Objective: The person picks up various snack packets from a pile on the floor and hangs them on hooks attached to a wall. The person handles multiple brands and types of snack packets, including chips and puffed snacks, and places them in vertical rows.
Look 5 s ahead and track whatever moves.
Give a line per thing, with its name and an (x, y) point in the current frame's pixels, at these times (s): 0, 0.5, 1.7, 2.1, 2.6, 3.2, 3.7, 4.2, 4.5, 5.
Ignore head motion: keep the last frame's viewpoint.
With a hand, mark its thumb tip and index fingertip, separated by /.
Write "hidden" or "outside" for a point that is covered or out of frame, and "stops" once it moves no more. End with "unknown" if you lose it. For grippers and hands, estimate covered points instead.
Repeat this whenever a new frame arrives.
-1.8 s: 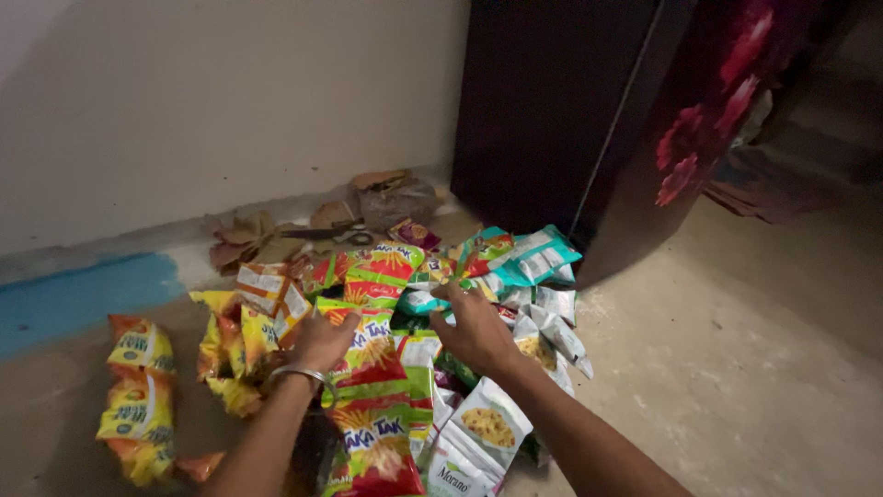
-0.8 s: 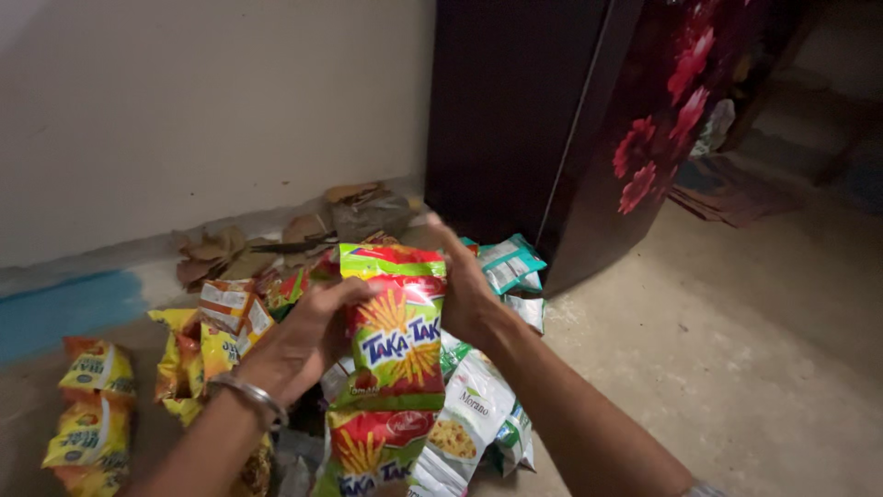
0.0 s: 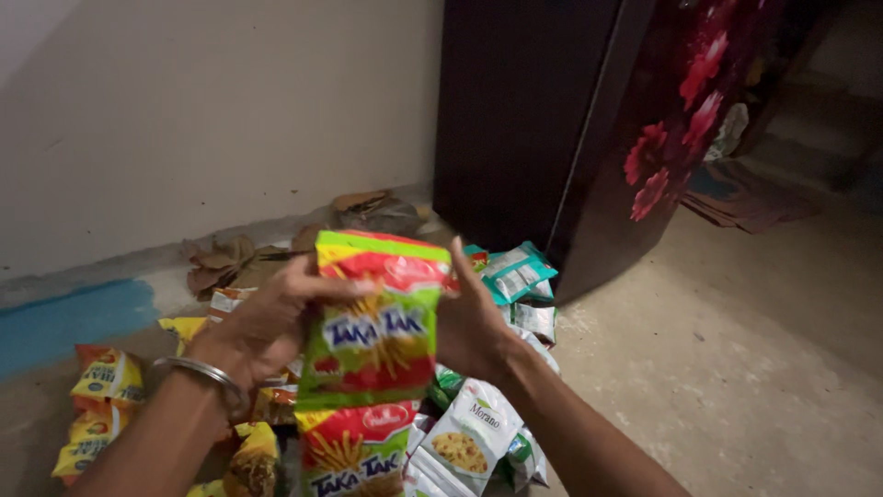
red and green Taka-Tak snack strip: (370, 366) (375, 380) (395, 214) (370, 31) outside hidden hidden hidden hidden hidden
left hand: (369, 287)/(365, 279) (321, 252)/(381, 311) (382, 179)/(365, 215) outside unknown
right hand: (461, 246)/(386, 277) (393, 304)/(389, 305) (406, 159)/(407, 144) outside unknown

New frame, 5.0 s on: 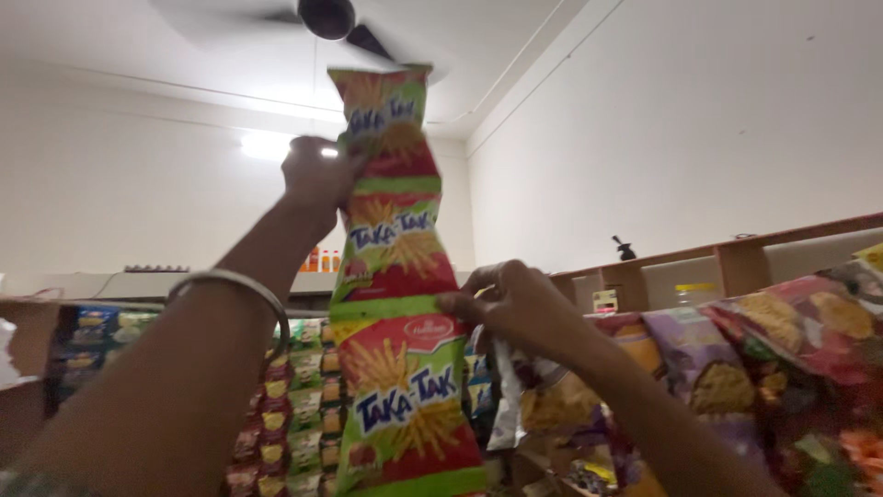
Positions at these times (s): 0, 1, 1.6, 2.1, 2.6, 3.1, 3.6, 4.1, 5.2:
red and green Taka-Tak snack strip: (397, 283) (422, 440) (412, 457) (383, 462) outside outside outside outside outside
left hand: (365, 157)/(331, 151) (321, 381)/(309, 379) outside (348, 238)/(340, 258) (349, 244)/(337, 246) (337, 263)/(335, 269) (354, 264)/(355, 278) (435, 336)/(402, 350) (423, 355)/(418, 356)
right hand: (445, 306)/(462, 312) (466, 324)/(475, 328) (481, 327)/(478, 325) (475, 329)/(472, 321) (444, 344)/(458, 326) (447, 394)/(475, 381) (450, 332)/(456, 335) (462, 324)/(488, 320) (528, 342)/(522, 335)

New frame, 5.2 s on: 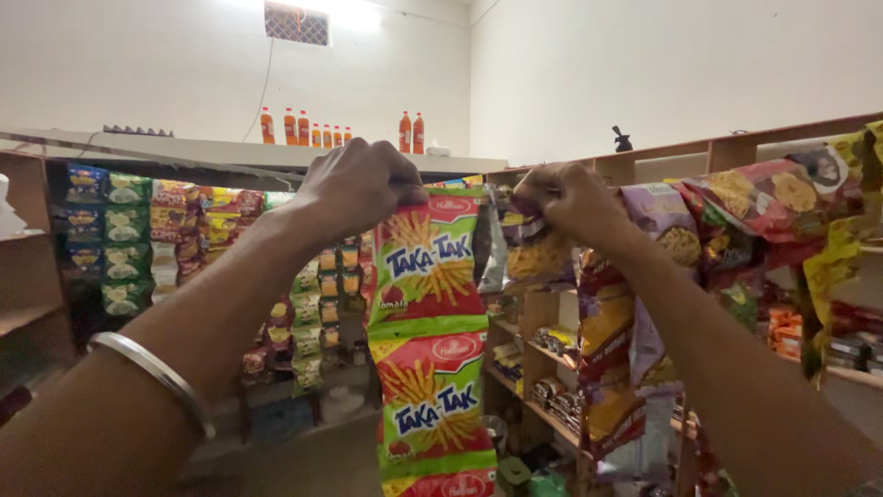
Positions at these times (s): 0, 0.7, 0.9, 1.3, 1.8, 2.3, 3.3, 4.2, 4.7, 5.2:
left hand: (426, 197)/(420, 200) (432, 186)/(431, 195) (420, 177)/(408, 176) (111, 178)/(107, 150) unknown
right hand: (525, 198)/(518, 193) (515, 181)/(513, 193) (455, 160)/(456, 145) (115, 145)/(100, 119) unknown

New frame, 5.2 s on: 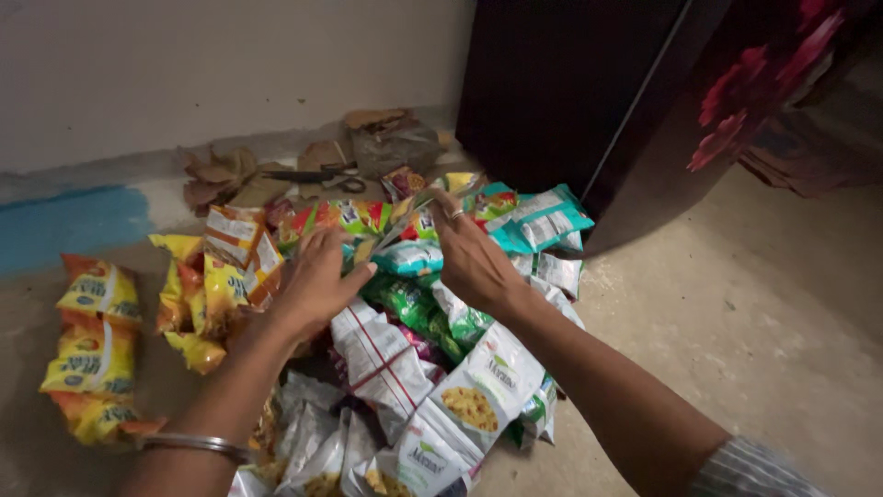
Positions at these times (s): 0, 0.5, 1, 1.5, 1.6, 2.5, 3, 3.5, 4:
green and yellow Moong Dal snack strip: (393, 229) (332, 221) (342, 190) (330, 168) (326, 163) (323, 186) (459, 75) outside hidden
left hand: (367, 266)/(343, 238) (292, 209)/(295, 193) (300, 176)/(333, 164) (301, 140)/(347, 172) (301, 143)/(333, 174) (305, 81)/(286, 81) outside unknown
right hand: (456, 247)/(431, 196) (418, 230)/(361, 167) (400, 165)/(367, 76) (449, 127)/(408, 12) (453, 120)/(420, 7) (382, 233)/(361, 209) (443, 16)/(412, 43) outside unknown

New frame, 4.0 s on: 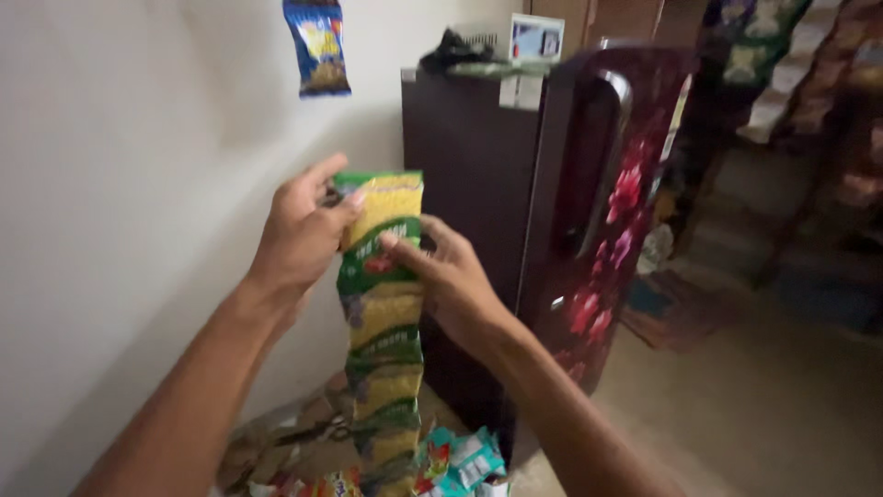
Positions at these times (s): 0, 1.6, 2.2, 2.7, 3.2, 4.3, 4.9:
green and yellow Moong Dal snack strip: (382, 324) hidden hidden hidden outside hidden hidden

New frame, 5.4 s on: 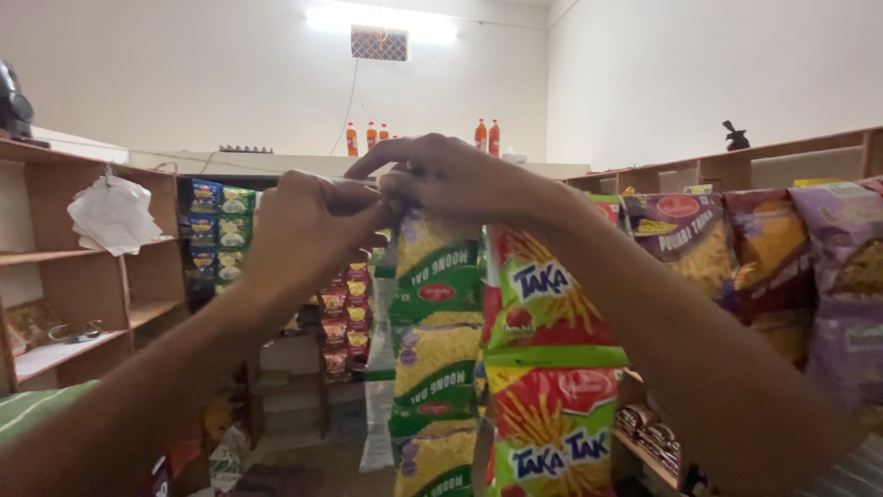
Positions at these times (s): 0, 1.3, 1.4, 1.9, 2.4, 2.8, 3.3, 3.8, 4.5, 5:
green and yellow Moong Dal snack strip: (436, 352) (437, 316) (444, 316) (456, 334) (456, 334) hidden hidden hidden hidden hidden
left hand: (397, 201)/(387, 209) (434, 271)/(416, 258) (427, 268)/(415, 239) (255, 262)/(219, 215) outside unknown
right hand: (384, 181)/(355, 179) (452, 180)/(468, 197) (446, 175)/(475, 199) (199, 232)/(172, 126) outside unknown

